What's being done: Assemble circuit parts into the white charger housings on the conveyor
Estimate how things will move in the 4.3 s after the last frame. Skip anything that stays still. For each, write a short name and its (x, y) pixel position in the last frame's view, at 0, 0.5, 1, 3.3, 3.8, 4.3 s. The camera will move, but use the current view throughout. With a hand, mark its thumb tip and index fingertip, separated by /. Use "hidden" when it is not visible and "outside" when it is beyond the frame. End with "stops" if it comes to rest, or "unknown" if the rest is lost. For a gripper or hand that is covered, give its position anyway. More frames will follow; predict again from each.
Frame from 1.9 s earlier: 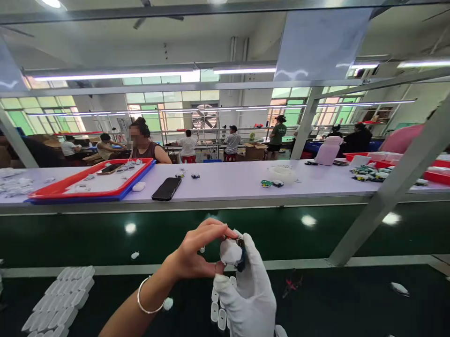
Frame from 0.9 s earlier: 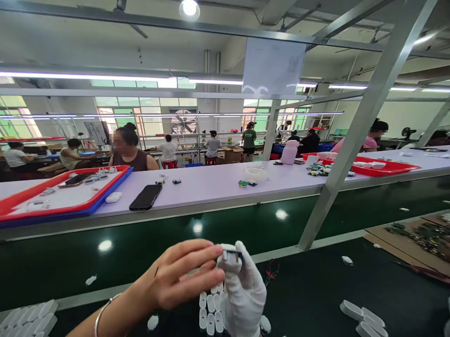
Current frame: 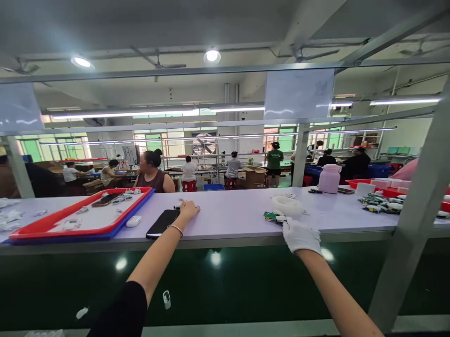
green circuit board with white cap: (281, 220) (274, 218) (265, 217) (275, 219) (275, 219) hidden
green circuit board with white disc: (196, 208) (203, 225) (141, 294) (172, 256) (180, 307) hidden
left hand: (201, 204)/(198, 201) (215, 229)/(212, 215) (192, 280)/(201, 242) (206, 231)/(211, 240) (220, 271)/(218, 286) (159, 325)/(165, 336)

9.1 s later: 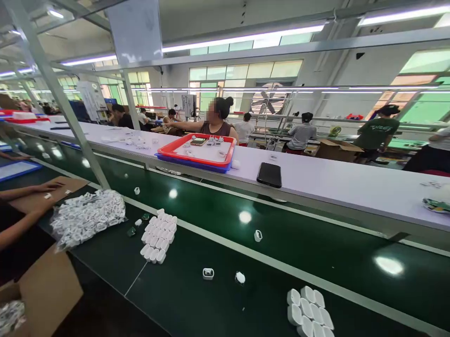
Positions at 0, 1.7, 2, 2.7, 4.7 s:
white charger housing with circuit inside: (208, 273) (208, 273) (208, 273) (230, 278) (187, 266)

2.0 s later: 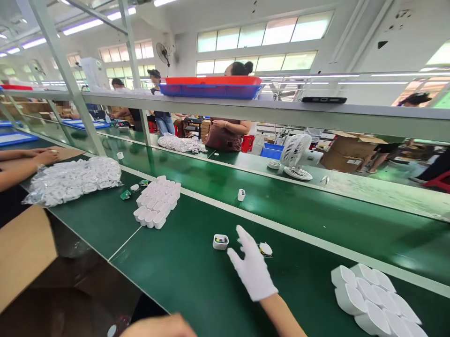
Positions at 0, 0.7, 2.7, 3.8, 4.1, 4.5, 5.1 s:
green circuit board with white disc: (143, 183) (143, 183) hidden (188, 243) (186, 243) (195, 241) (204, 238)
square green circuit board: (125, 195) (125, 195) (125, 195) (125, 195) (144, 209) (188, 241) (192, 240)
circuit module with white cap and yellow part: (265, 249) (265, 249) (265, 249) (265, 249) (262, 250) (228, 259) (233, 250)
white charger housing with circuit inside: (221, 242) (254, 237) (198, 191) stops
right hand: (236, 247)/(237, 226) (254, 237)/(251, 234) unknown

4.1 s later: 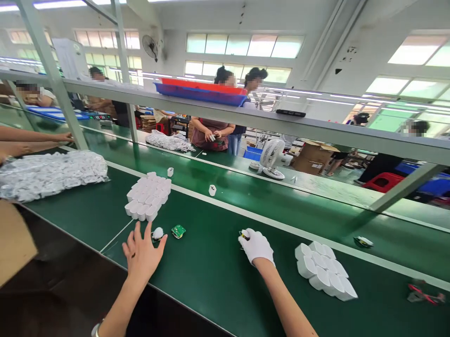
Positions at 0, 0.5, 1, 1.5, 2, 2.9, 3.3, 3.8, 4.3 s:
green circuit board with white disc: (178, 231) (186, 229) (195, 226) stops
square green circuit board: (144, 204) (178, 231) (184, 228) stops
circuit module with white cap and yellow part: (244, 235) (216, 244) (221, 235) (239, 234) (261, 231) (225, 236) (230, 237) (232, 235) (229, 238)
white charger housing: hidden hidden (162, 209) (219, 240) (218, 234) (221, 232) (227, 236) (230, 233) (229, 236)
left hand: (161, 233)/(152, 221) (180, 234)/(181, 215) (166, 212)/(170, 213) (219, 247)/(229, 245) (219, 243)/(223, 225) (216, 236)/(230, 225) (232, 253)/(234, 223) (233, 241)/(234, 227) (232, 244)/(235, 233)
right hand: (243, 235)/(244, 234) (214, 245)/(213, 235) (218, 237)/(223, 231) (242, 230)/(243, 232) (259, 227)/(261, 227) (226, 238)/(226, 224) (226, 235)/(225, 228) (229, 230)/(229, 227) (229, 233)/(231, 240)

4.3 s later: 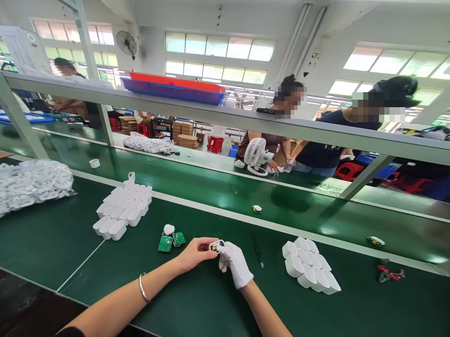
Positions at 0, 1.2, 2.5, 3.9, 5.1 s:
white charger housing: (215, 246) (207, 249) (205, 246) (180, 228) (193, 192)
circuit module with white cap and yellow part: (257, 208) (257, 208) (257, 208) (257, 208) (215, 217)
black tweezers: (258, 251) (241, 241) (231, 244) (244, 250) (244, 250)
left hand: (218, 255)/(221, 241) (214, 252)/(217, 244) (213, 258)/(219, 252) (167, 209)/(171, 209) (204, 238)/(201, 224)
right hand: (215, 242)/(218, 250) (230, 234)/(231, 242) (225, 233)/(227, 241) (209, 230)/(205, 227) (214, 216)/(211, 210)

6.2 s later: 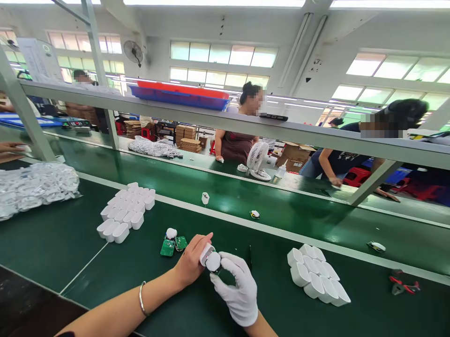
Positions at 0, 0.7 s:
left hand: (206, 251)/(213, 235) (211, 255)/(217, 254)
right hand: (215, 271)/(219, 260) (214, 259)/(210, 245)

